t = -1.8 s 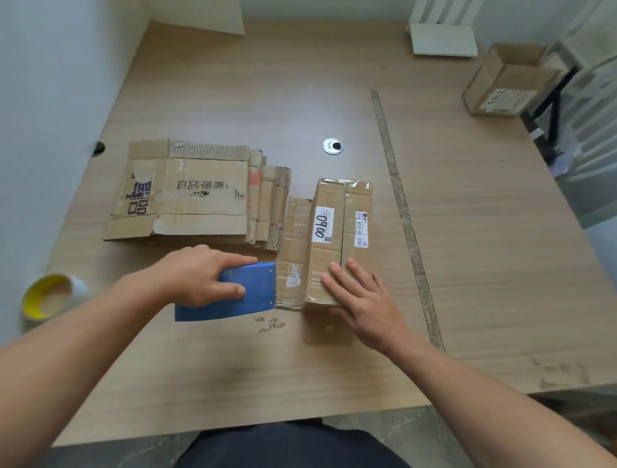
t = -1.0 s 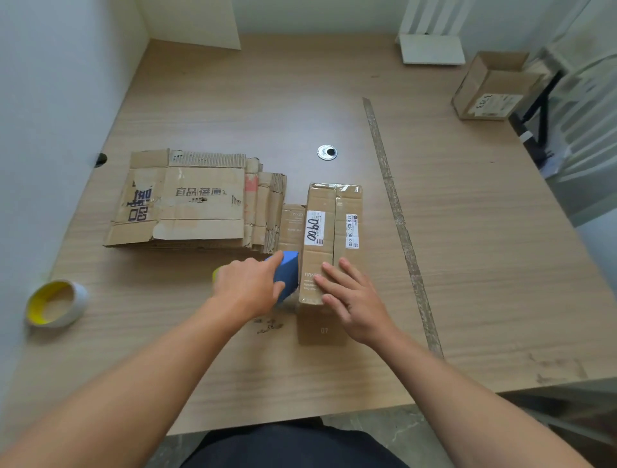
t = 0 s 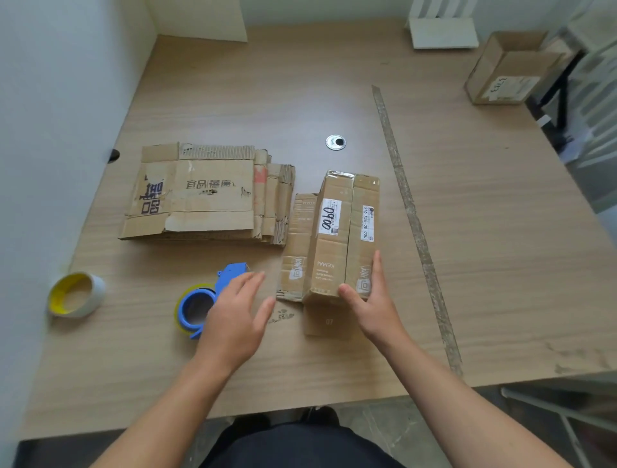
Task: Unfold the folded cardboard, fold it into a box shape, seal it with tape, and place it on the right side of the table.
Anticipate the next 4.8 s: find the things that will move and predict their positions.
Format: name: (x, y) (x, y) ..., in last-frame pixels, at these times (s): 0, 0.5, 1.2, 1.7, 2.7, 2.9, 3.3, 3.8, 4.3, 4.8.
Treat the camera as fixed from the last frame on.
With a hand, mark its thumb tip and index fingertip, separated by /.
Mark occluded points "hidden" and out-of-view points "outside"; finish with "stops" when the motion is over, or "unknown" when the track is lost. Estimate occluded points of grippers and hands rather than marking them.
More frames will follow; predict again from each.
long cardboard box with 0900 label: (339, 241) (341, 240) (341, 239) (340, 239) (343, 274) (341, 282) (337, 281) (342, 282) (340, 284) (345, 285)
left hand: (272, 296)/(261, 271) (322, 291)/(305, 266) (309, 275)/(308, 265) (312, 279)/(305, 260) (296, 266)/(283, 239) (317, 283)/(275, 269) (308, 280)/(273, 263) (284, 274)/(284, 267) (292, 271)/(277, 256) (293, 273)/(270, 251)
right hand: (339, 285)/(377, 249) (336, 286)/(374, 253) (337, 285)/(373, 255) (333, 298)/(377, 259) (366, 254)/(413, 218) (349, 275)/(399, 226) (359, 273)/(402, 230) (400, 262)/(404, 243) (408, 260)/(407, 254) (420, 297)/(424, 287)

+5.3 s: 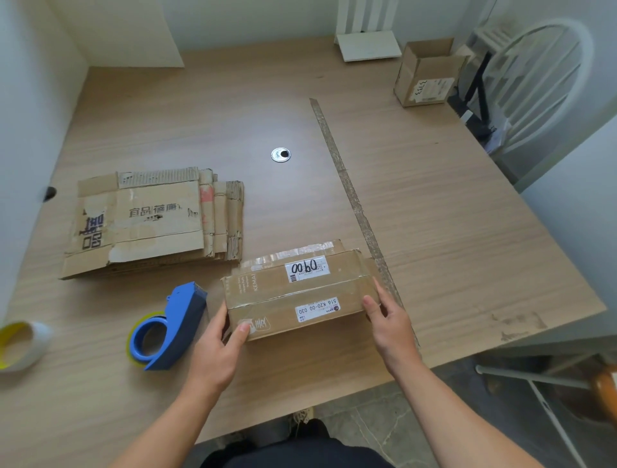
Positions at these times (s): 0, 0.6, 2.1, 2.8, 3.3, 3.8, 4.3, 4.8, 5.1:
long cardboard box with 0900 label: (299, 291) (299, 288) (289, 280) (330, 231) (330, 251) (334, 261) (322, 254) (322, 257) (324, 251)
left hand: (247, 323)/(235, 297) (244, 318)/(244, 294) (210, 287)/(209, 292) (267, 234)/(250, 213) (268, 255)/(265, 266) (310, 296)/(295, 272) (302, 317)/(293, 294) (297, 307)/(291, 289) (306, 301)/(288, 290)
right hand: (363, 294)/(373, 275) (358, 289)/(363, 279) (378, 307)/(367, 297) (420, 219)/(395, 235) (392, 241)/(392, 247) (363, 261)/(357, 254) (328, 224)/(324, 200) (325, 217)/(323, 220) (347, 221)/(346, 201)

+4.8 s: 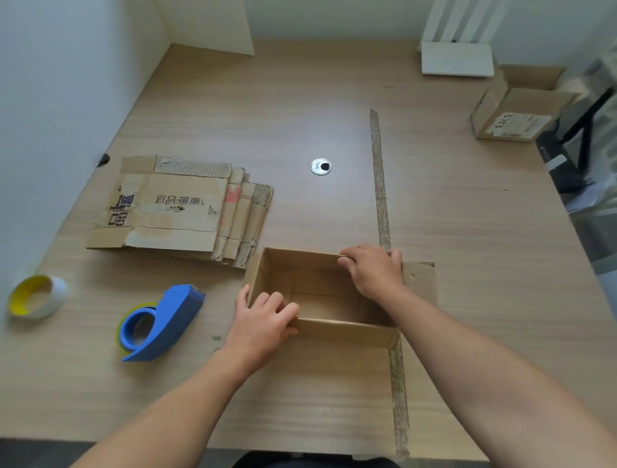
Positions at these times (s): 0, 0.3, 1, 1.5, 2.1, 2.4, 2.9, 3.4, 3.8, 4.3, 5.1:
long cardboard box with 0900 label: (326, 294) (328, 291) (322, 293) (337, 285) (407, 187) (418, 127) (415, 116) (413, 120) stops
left hand: (285, 340)/(283, 321) (292, 342)/(279, 321) (275, 332)/(265, 286) (248, 329)/(246, 292) (340, 206)/(331, 187) (371, 144)/(362, 129) (380, 135)/(366, 101) (372, 126)/(362, 100) (380, 120)/(380, 108) (386, 116)/(373, 100) (376, 111)/(371, 99)
right hand: (341, 252)/(340, 253) (360, 268)/(366, 244) (317, 340)/(335, 301) (304, 345)/(318, 307) (391, 230)/(395, 197) (405, 165)/(407, 136) (408, 139)/(404, 129) (441, 101)/(442, 91) (478, 102)/(473, 99) (478, 77)/(467, 93) (482, 79)/(461, 93)

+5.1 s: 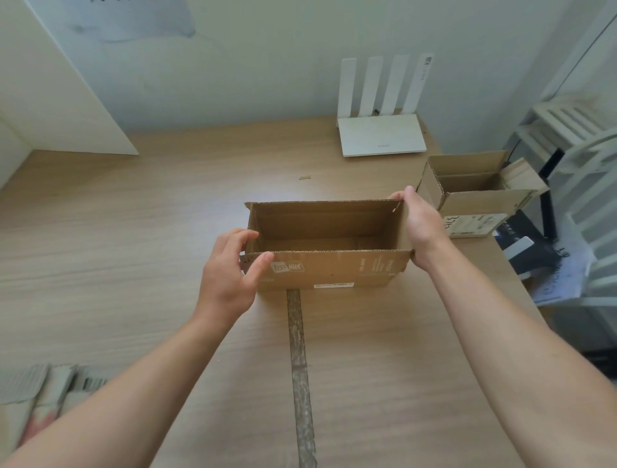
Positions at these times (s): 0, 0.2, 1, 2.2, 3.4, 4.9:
long cardboard box with 0900 label: (328, 243) (326, 242) (324, 239) (356, 218) stops
cardboard box with dark Chinese print: hidden hidden hidden hidden (43, 393) (159, 434)
left hand: (266, 253)/(256, 234) (265, 252)/(254, 231) (274, 262)/(256, 242) (222, 291)/(216, 260) outside outside
right hand: (408, 188)/(384, 205) (401, 182)/(383, 195) (403, 247)/(412, 229) (374, 253)/(380, 247) outside outside

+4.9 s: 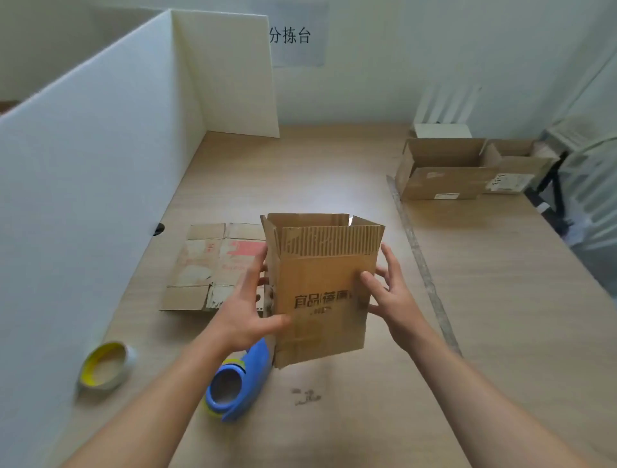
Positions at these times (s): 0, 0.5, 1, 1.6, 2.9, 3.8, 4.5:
cardboard box with dark Chinese print: (320, 290) (384, 348) (372, 337) (380, 319) (375, 343) (384, 348) (365, 372)
left hand: (293, 317)/(266, 243) (335, 369)/(324, 309) (338, 370)/(293, 299) (318, 315)/(302, 289) (326, 345)/(312, 298) (340, 323)/(330, 303) (331, 349)/(321, 331)
right hand: (361, 268)/(377, 242) (406, 354)/(408, 323) (398, 343)/(408, 294) (415, 288)/(409, 283) (400, 334)/(400, 297) (402, 317)/(403, 291) (365, 351)/(355, 316)

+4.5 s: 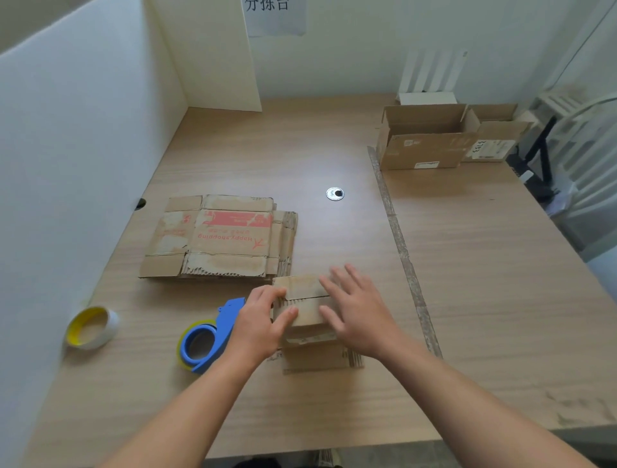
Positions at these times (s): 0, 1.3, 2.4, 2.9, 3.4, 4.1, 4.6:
blue tape dispenser: (210, 338) (254, 281) (345, 290) (336, 295) (349, 298) (342, 301) (339, 301)
cardboard box with dark Chinese print: (313, 318) (308, 317) (345, 327) stops
left hand: (294, 305)/(286, 289) (258, 306)/(262, 258) (298, 306)/(324, 272) (300, 302)/(329, 271) (303, 297)/(333, 268) stops
right hand: (322, 305)/(319, 275) (320, 285)/(318, 260) (347, 277)/(343, 287) (394, 299)/(392, 301) (382, 295)/(379, 300) (380, 294)/(377, 299) (365, 299)/(374, 309)

